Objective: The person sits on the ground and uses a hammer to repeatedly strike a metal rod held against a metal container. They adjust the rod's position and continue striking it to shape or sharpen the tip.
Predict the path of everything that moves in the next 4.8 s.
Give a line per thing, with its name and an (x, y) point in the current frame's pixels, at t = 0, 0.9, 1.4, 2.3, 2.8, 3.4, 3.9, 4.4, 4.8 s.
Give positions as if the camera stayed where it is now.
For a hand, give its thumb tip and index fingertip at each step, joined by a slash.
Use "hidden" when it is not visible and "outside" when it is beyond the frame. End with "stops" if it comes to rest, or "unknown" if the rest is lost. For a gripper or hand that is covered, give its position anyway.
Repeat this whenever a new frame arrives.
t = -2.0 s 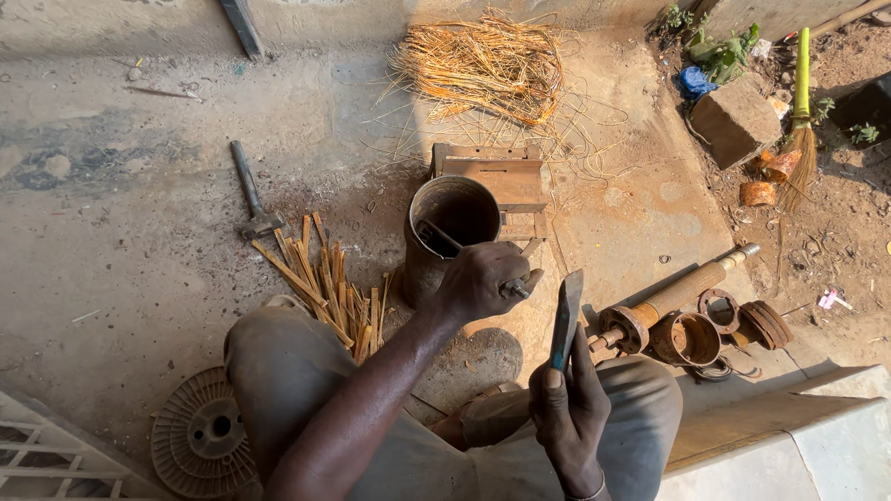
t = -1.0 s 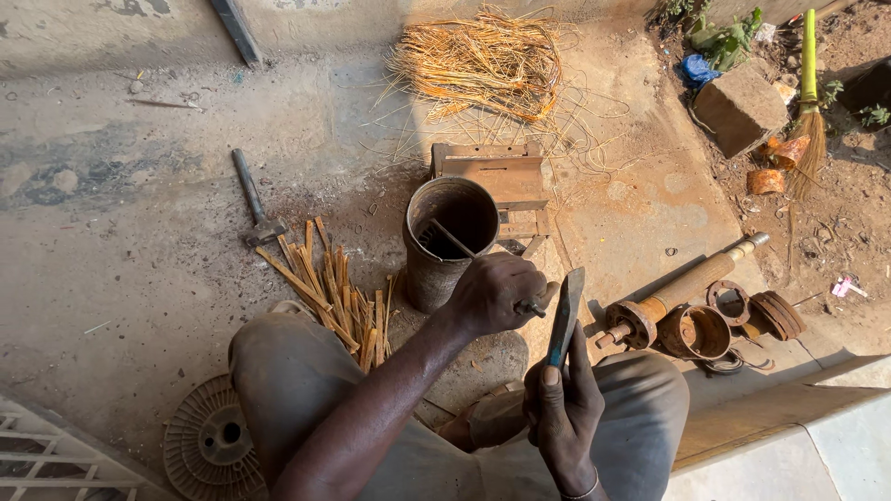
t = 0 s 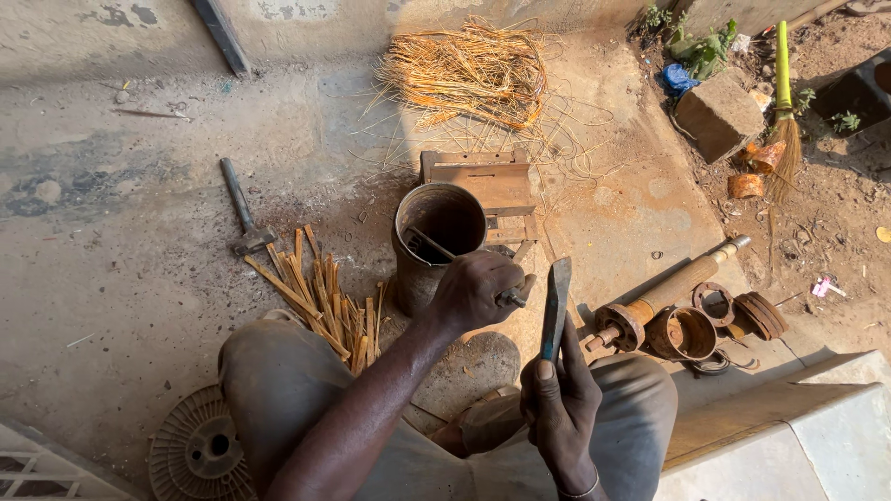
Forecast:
blue flat steel chisel: (550, 338) (533, 334) (501, 342) (502, 349) (499, 346) (522, 351) (542, 355) (579, 370) (578, 368)
long thin metal rod with handle: (469, 266) (401, 318) (369, 244) (357, 223) (377, 209) (494, 297) (487, 284) (490, 278) (485, 269)
left hand: (530, 281)/(504, 288) (449, 273)/(427, 298) (404, 235)/(367, 226) (391, 214)/(372, 188) (413, 203)/(403, 186) (557, 358)/(580, 344) (546, 334)/(549, 322) (552, 310)/(514, 311) (541, 296)/(505, 299)
right hand: (545, 365)/(567, 318) (529, 341)/(542, 307) (507, 332)/(506, 308) (506, 338)/(502, 319) (503, 335)/(504, 313) (511, 355)/(506, 355) (545, 352)/(556, 321) (584, 384)/(586, 331) (576, 386)/(595, 332)

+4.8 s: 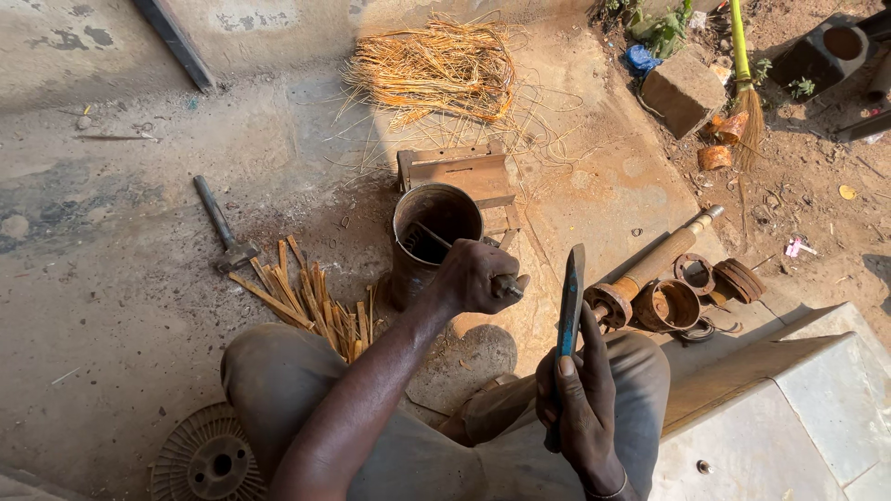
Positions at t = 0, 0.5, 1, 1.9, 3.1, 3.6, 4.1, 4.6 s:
blue flat steel chisel: (567, 344) (568, 338) (570, 337) (618, 343) (535, 331) (545, 339) (556, 345) (551, 347)
right hand: (566, 361)/(580, 307) (563, 359)/(590, 309) (561, 353)/(609, 308) (600, 371)/(641, 312) (528, 356)/(553, 307) (539, 363)/(560, 315) (554, 368)/(572, 314) (544, 365)/(564, 316)

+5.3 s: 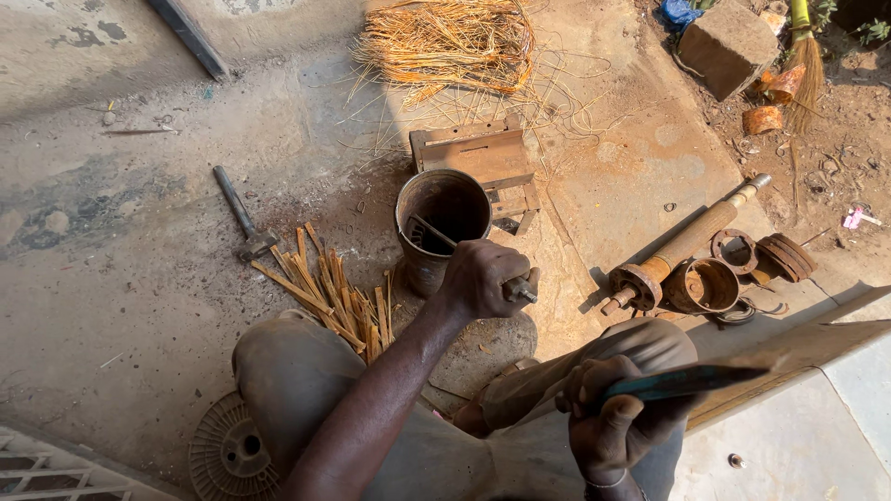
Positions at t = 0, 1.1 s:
blue flat steel chisel: (654, 384) (556, 332)
right hand: (631, 412)/(703, 361) (544, 349)/(572, 299)

